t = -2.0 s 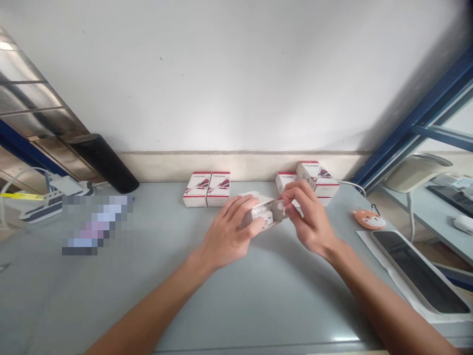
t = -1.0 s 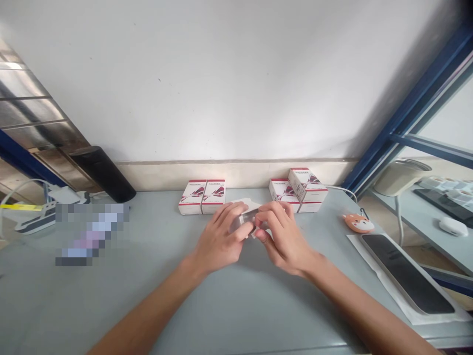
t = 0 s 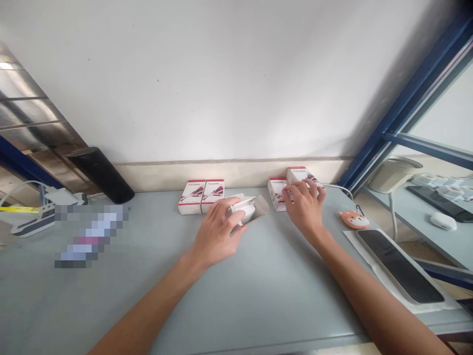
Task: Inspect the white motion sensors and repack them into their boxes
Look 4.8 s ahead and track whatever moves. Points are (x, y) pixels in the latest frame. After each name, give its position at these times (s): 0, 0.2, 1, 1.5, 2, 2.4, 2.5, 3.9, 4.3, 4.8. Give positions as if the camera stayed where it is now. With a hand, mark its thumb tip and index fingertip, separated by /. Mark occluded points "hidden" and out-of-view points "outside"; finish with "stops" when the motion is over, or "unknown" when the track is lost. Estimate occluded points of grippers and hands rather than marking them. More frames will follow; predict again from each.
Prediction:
red and white sensor box: (247, 210) (246, 209) (241, 215) (244, 207) (250, 200) (247, 212) stops
white motion sensor: (245, 209) (245, 208) (249, 216) (264, 209) (297, 187) (288, 205) (279, 214) (265, 232) (265, 229) (259, 242)
clear plastic bag: (245, 208) (244, 208) (250, 213) (263, 205) (293, 186) (285, 204) (276, 213) (268, 220) (275, 206) (271, 188)
left hand: (242, 223)/(244, 220) (242, 223)/(244, 218) (240, 228)/(260, 224) (243, 223)/(268, 211) (252, 213)/(267, 202) (276, 240)/(267, 209) (277, 246)/(264, 214) (258, 230)/(270, 234) (257, 230)/(268, 234) (265, 250)/(268, 241)
right hand: (288, 193)/(285, 193) (290, 193)/(286, 192) (258, 210)/(254, 210) (281, 189)/(278, 192) (321, 170)/(315, 174) (300, 183)/(300, 189) (289, 191)/(291, 196) (284, 187)/(283, 202) (299, 184)/(291, 193) (284, 194)/(278, 190)

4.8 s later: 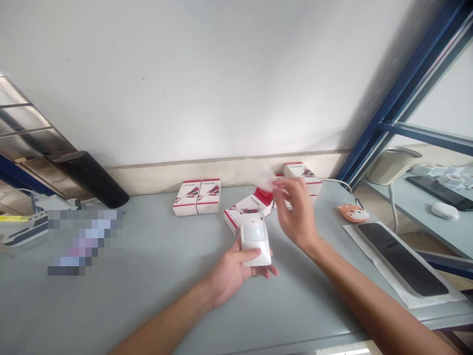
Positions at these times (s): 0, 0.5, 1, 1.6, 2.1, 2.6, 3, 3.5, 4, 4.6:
white motion sensor: (255, 242) (255, 242) (251, 239) (263, 244) (259, 248) (258, 251) (255, 249) (245, 243) (235, 228) (226, 220)
clear plastic bag: (266, 185) (248, 192) (248, 192) (248, 192) (248, 192) (248, 192) (248, 192) (248, 192) (253, 193) (275, 182)
left hand: (262, 250)/(265, 240) (244, 236)/(263, 231) (242, 233)/(261, 235) (252, 234)/(270, 245) (250, 236)/(267, 261) (248, 241)/(266, 252) (243, 238)/(262, 238) (235, 234)/(255, 238) (225, 224)/(245, 229) (219, 220)/(236, 218)
right hand: (279, 191)/(272, 187) (260, 205)/(252, 204) (257, 201)/(256, 219) (321, 158)/(312, 173) (342, 153)/(334, 167) (335, 157)/(332, 170) (302, 172)/(308, 183) (265, 201)/(274, 218) (266, 201)/(258, 202) (292, 180)/(287, 178)

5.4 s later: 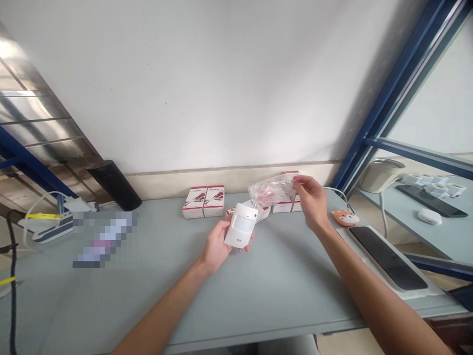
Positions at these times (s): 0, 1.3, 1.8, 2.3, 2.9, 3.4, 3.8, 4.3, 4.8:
white motion sensor: (241, 226) (243, 228) (246, 230) (247, 230) (251, 221) (252, 221) (250, 223) (251, 225) (238, 215)
clear plastic bag: (272, 190) (266, 197) (262, 204) (258, 210) (254, 207) (254, 214) (251, 219) (252, 223) (240, 215)
left hand: (232, 222)/(244, 219) (235, 223)/(245, 212) (236, 224)/(248, 217) (236, 217)/(250, 222) (248, 225)/(251, 216) (251, 231)/(248, 213) (252, 232)/(250, 215) (252, 231)/(251, 217) (241, 217)/(237, 207)
right hand: (294, 182)/(293, 181) (290, 183)/(288, 182) (284, 186)/(283, 185) (278, 191)/(276, 188) (259, 223)/(259, 226) (258, 233)/(258, 229) (257, 235)/(257, 228) (257, 247)/(252, 233) (258, 235)/(260, 237)

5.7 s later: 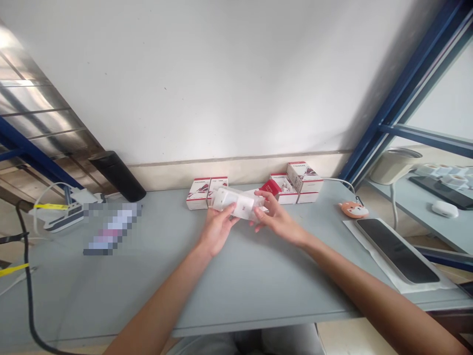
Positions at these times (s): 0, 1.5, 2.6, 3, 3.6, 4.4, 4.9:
red and white sensor box: (255, 196) (255, 196) (255, 196) (262, 186) (255, 213) (253, 211) (252, 206)
white motion sensor: (233, 203) (243, 210) (251, 198) (305, 157) (273, 173) (256, 186) (255, 198)
clear plastic bag: (237, 204) (246, 210) (251, 195) (306, 155) (274, 171) (256, 182) (255, 197)
left hand: (236, 203)/(232, 194) (228, 203)/(246, 196) (236, 183)/(251, 197) (260, 198)/(259, 189) (244, 207)/(256, 201) (242, 200)/(254, 199) (244, 204)/(253, 199)
right hand: (256, 207)/(256, 195) (262, 203)/(265, 208) (258, 221)/(253, 193) (296, 180)/(313, 155) (276, 195)/(277, 177) (268, 203)/(266, 193) (266, 205)/(260, 192)

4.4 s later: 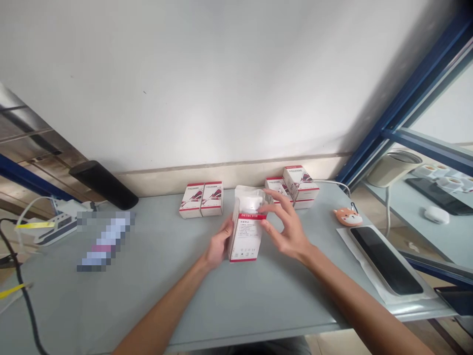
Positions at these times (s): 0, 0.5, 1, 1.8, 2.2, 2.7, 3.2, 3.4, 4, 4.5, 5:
red and white sensor box: (245, 235) (244, 230) (247, 223) (248, 223) (247, 228) (244, 233) (246, 231) (246, 232) stops
white motion sensor: (249, 204) (249, 215) (248, 216) (249, 214) (250, 214) (251, 215) (249, 220) (248, 221) (252, 222) stops
clear plastic bag: (249, 200) (249, 214) (248, 215) (249, 213) (250, 213) (251, 214) (249, 219) (249, 220) (252, 221) stops
small white mounting bracket: (279, 189) (279, 189) (279, 189) (279, 189) (279, 189) (281, 194) (283, 193) (283, 192) (283, 189) (263, 210) (258, 208)
left hand: (234, 219)/(248, 213) (237, 222)/(247, 212) (233, 224)/(236, 205) (239, 227)/(244, 213) (237, 226)/(243, 211) (239, 229)/(247, 212) (242, 234)/(250, 217) (242, 235)/(242, 215) (248, 238)/(241, 230) (251, 237)/(246, 235) (251, 239)/(244, 233)
right hand: (261, 223)/(260, 212) (260, 223)/(253, 210) (253, 227)/(251, 211) (255, 228)/(260, 208) (282, 196)/(280, 186) (281, 197)/(277, 192) (282, 198)/(281, 193) (282, 198)/(282, 194) (280, 205)/(279, 207) (266, 221)/(258, 224) (266, 218)/(257, 218)

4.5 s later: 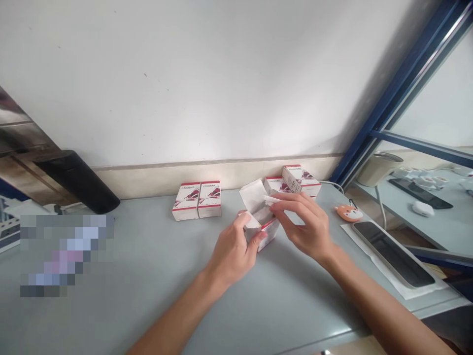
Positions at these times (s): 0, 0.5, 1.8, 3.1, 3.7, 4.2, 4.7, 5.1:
small white mounting bracket: (271, 201) (265, 201) (273, 202) (267, 222) (268, 226) (269, 225) hidden hidden
left hand: (261, 230)/(255, 229) (261, 233)/(254, 226) (264, 236)/(258, 232) (267, 242)/(268, 219) (262, 239)/(269, 209) (262, 237)/(270, 218) (259, 238)/(268, 220) (250, 230)/(251, 210)
right hand: (277, 209)/(272, 210) (278, 206)/(269, 206) (278, 205)/(277, 204) (274, 215)/(266, 219) (276, 215)/(264, 213) (278, 206)/(269, 193) (287, 208)/(273, 207) (276, 215)/(273, 212)

